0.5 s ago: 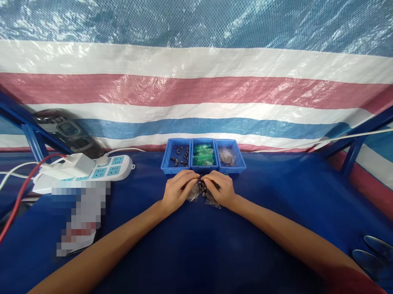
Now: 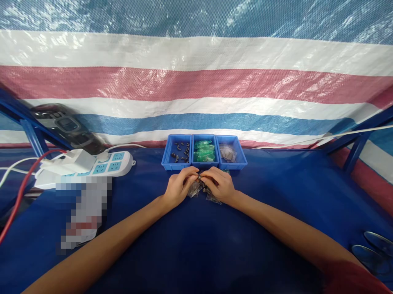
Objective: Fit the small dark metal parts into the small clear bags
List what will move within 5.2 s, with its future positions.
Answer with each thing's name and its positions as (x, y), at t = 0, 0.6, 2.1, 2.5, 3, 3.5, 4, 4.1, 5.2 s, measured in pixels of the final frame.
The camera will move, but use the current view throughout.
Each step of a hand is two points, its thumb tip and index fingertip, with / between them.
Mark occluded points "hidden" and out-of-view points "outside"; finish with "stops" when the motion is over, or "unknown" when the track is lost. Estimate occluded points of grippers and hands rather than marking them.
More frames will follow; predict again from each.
small dark metal part: (199, 174) (201, 173) (192, 163) hidden hidden hidden hidden hidden hidden
small clear plastic bag: (195, 189) (195, 189) (195, 189) (195, 189) (196, 185) (197, 182) (201, 171) stops
left hand: (196, 177)/(198, 170) (198, 179)/(199, 173) (189, 164)/(189, 164) (188, 158)/(189, 154) (209, 196)/(212, 194) (202, 177)/(204, 177) (197, 173)/(198, 172) (199, 175)/(200, 171) (200, 175)/(196, 174)
right hand: (204, 179)/(200, 177) (205, 175)/(203, 180) (206, 176)/(203, 181) (208, 175)/(206, 180) (218, 165)/(211, 171) (221, 166)/(212, 171) (207, 172)/(206, 176) (207, 172)/(207, 176) (204, 175)/(204, 176)

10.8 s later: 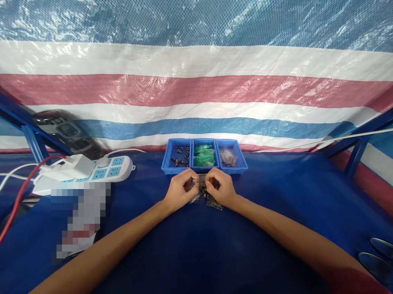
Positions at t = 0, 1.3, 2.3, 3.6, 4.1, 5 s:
left hand: (197, 183)/(197, 185) (199, 180)/(199, 180) (195, 177)/(197, 179) (199, 179)/(199, 175) (201, 182)/(201, 179) (201, 183)/(203, 173)
right hand: (208, 182)/(208, 185) (206, 178)/(203, 176) (209, 176)/(203, 179) (208, 177)/(206, 177) stops

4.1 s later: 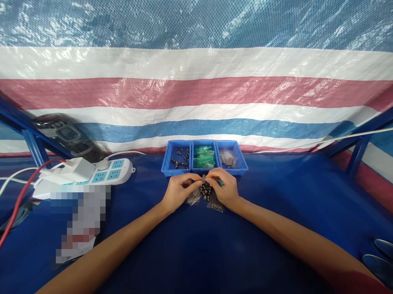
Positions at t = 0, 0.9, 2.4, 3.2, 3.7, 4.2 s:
left hand: (202, 184)/(201, 181) (201, 184)/(203, 175) (191, 179)/(199, 179) (196, 183)/(198, 180) stops
right hand: (210, 177)/(207, 179) (211, 178)/(208, 178) (209, 180)/(203, 180) (206, 182)/(201, 178) (205, 184)/(203, 185) (203, 186)/(204, 190)

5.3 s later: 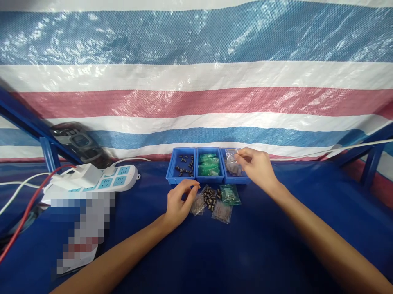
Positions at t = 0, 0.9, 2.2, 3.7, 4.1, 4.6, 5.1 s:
bagged green circuit board: (230, 194) (226, 195) (211, 188) (209, 175) (203, 175) (207, 179) (214, 190)
left hand: (195, 190)/(199, 186) (197, 192)/(201, 191) (206, 193)/(206, 186) (205, 193)/(204, 187) (206, 192)/(206, 190) (205, 191)/(206, 190) (210, 190)/(212, 183)
right hand: (237, 156)/(235, 158) (232, 203)/(231, 196) (216, 188)/(219, 191) (213, 189)/(214, 196) (213, 190)/(214, 196) (213, 190)/(217, 198) (215, 187)/(217, 193)

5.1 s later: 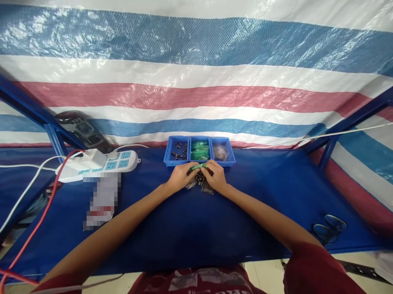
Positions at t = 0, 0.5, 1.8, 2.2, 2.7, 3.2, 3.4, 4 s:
left hand: (199, 171)/(200, 166) (196, 170)/(194, 170) (196, 171)/(192, 174) (195, 170)/(194, 170) (191, 171)/(193, 168) (194, 171)/(193, 172) stops

